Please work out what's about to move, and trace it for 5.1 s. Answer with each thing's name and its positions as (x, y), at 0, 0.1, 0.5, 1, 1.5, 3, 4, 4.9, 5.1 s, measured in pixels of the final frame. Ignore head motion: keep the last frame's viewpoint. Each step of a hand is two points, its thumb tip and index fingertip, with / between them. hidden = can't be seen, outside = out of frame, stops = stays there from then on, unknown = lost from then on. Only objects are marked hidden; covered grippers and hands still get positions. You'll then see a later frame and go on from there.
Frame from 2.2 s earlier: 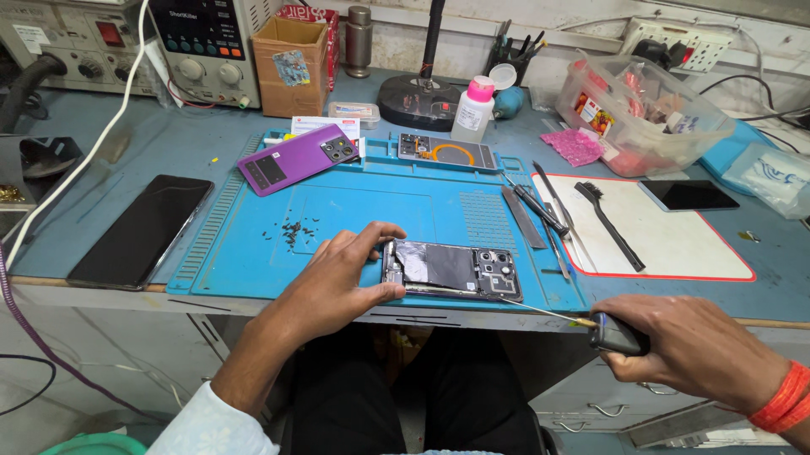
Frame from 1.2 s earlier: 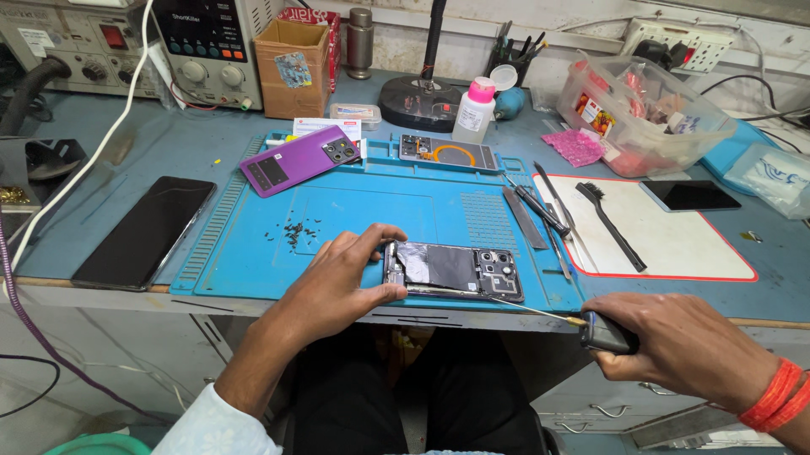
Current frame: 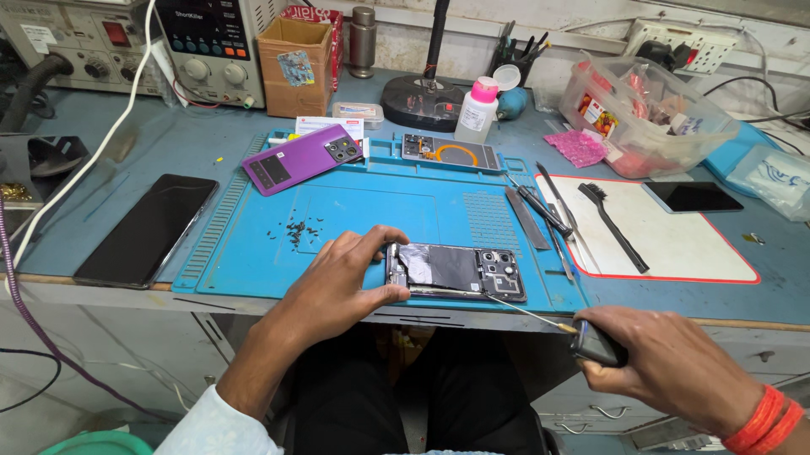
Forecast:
black rotary glue remover tool with long metal rod: (590, 340) (589, 344) (583, 355) (576, 357) (571, 363) (541, 367) (518, 372) (508, 373) (507, 373)
left hand: (406, 297)/(402, 245) (407, 298)/(401, 246) (408, 301)/(396, 250) (408, 304)/(391, 261) (407, 303)/(390, 261) (412, 303)/(393, 258) (415, 309)/(395, 258) stops
right hand: (590, 366)/(584, 322) (589, 368)/(583, 330) (578, 379)/(575, 339) (571, 381)/(585, 356) (565, 386)/(570, 348) (529, 389)/(538, 345) (505, 393)/(514, 348) (493, 393)/(507, 354) (493, 394)/(504, 352)

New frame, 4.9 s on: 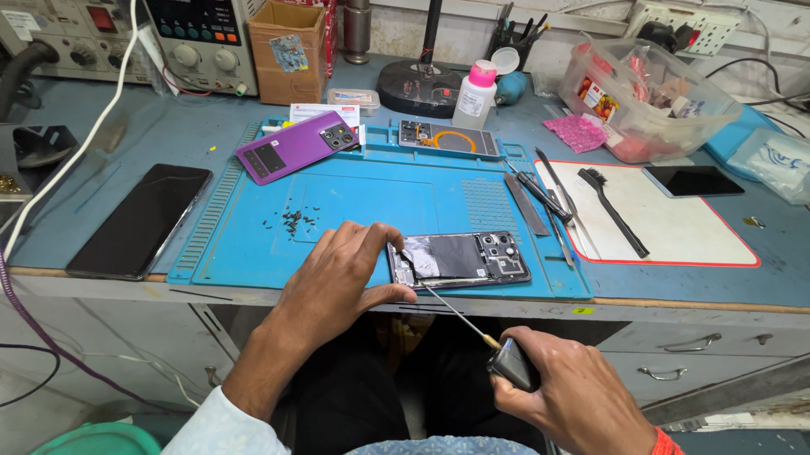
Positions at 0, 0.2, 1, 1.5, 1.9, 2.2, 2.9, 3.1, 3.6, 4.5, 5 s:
black rotary glue remover tool with long metal rod: (508, 360) (506, 360) (518, 366) (519, 365) (515, 365) (515, 365) (510, 368) (524, 362) (521, 366) (512, 369) (533, 358)
right hand: (493, 381)/(506, 342) (492, 381)/(504, 340) (503, 384)/(516, 347) (502, 384)/(516, 344) (499, 386)/(514, 343) (499, 386)/(513, 346) (495, 389)/(507, 347) (506, 382)/(519, 344) (504, 387)/(519, 350) (497, 389)/(510, 350) (520, 380)/(535, 349)

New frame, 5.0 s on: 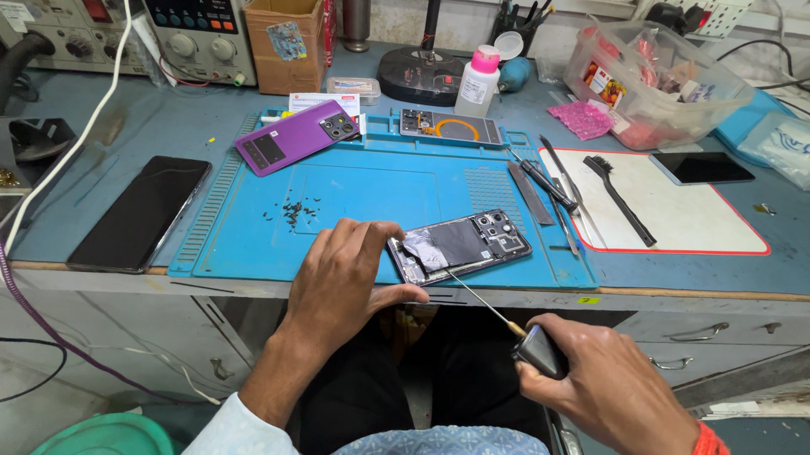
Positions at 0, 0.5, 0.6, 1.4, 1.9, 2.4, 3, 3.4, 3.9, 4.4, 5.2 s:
black rotary glue remover tool with long metal rod: (535, 348) (533, 352) (533, 359) (539, 401) (531, 389) (570, 350) (544, 252) (548, 257) (542, 257) (541, 254) (550, 254)
left hand: (426, 301)/(392, 232) (428, 300)/(402, 231) (428, 306)/(419, 244) (407, 365)/(435, 331) (402, 336)/(425, 307) (311, 233)/(317, 184) (319, 220)/(320, 211) stops
right hand: (522, 369)/(538, 339) (526, 377)/(532, 339) (523, 384)/(526, 336) (542, 439)/(528, 374) (532, 429)/(522, 362) (558, 379)/(562, 335) (535, 273)/(567, 265) (539, 278)/(568, 272) (530, 281)/(558, 271) (523, 276)/(553, 264) (539, 276)/(572, 271)

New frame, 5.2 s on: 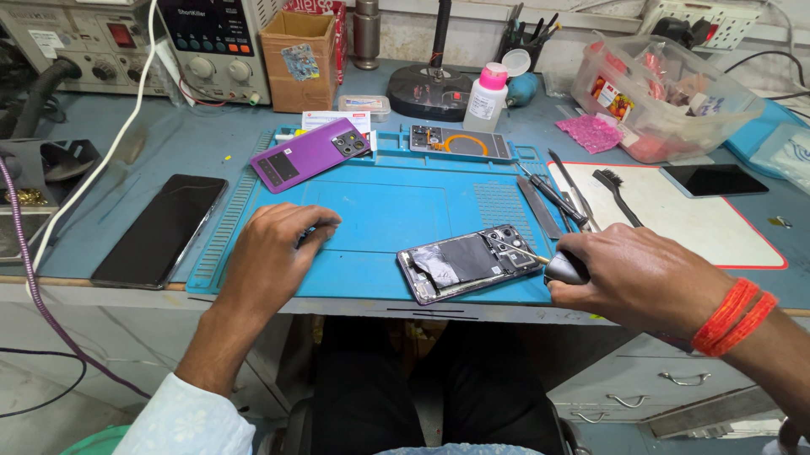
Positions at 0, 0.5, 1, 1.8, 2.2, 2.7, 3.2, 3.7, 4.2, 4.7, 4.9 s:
black rotary glue remover tool with long metal rod: (562, 267) (559, 269) (549, 271) (555, 271) (549, 272) (548, 276) (537, 313) (551, 340) (542, 350) (573, 354) (574, 352)
left hand: (330, 233)/(334, 222) (331, 234)/(333, 224) (331, 234)/(333, 224) (334, 233)/(334, 223) (334, 235)/(335, 223) (325, 236)/(334, 223) (411, 287)/(430, 238) (414, 311)/(444, 260) (403, 311)/(422, 250) (359, 262)/(365, 204) (366, 280)/(377, 231)
right hand: (550, 288)/(584, 283) (549, 290)/(581, 286) (539, 292)/(570, 285) (541, 294)/(572, 283) (537, 295)/(563, 285) (533, 302)/(541, 257) (534, 349)/(526, 298) (544, 380)/(529, 320) (541, 394)/(519, 320) (569, 383)/(546, 322) (574, 382)/(563, 329)

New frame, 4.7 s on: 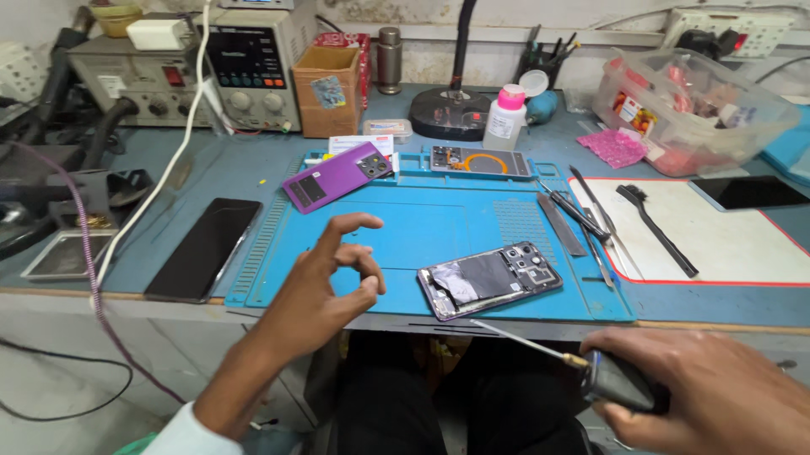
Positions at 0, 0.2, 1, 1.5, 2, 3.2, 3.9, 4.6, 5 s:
black rotary glue remover tool with long metal rod: (607, 375) (608, 372) (599, 400) (641, 399) (667, 359) (669, 355) (666, 372) (685, 351) (683, 349)
left hand: (387, 280)/(391, 224) (393, 297)/(403, 250) (457, 343)/(471, 287) (379, 288)/(387, 253) (348, 239)/(361, 203) (457, 339)/(444, 252) (448, 330)/(438, 259) (429, 322)/(426, 252) (430, 324)/(427, 254)
right hand: (604, 405)/(578, 341) (609, 404)/(596, 348) (605, 430)/(575, 380) (634, 430)/(616, 375) (652, 378)/(661, 356) (652, 374)/(676, 368) (645, 393)/(657, 356) (682, 381)/(665, 328) (681, 379)/(664, 328)

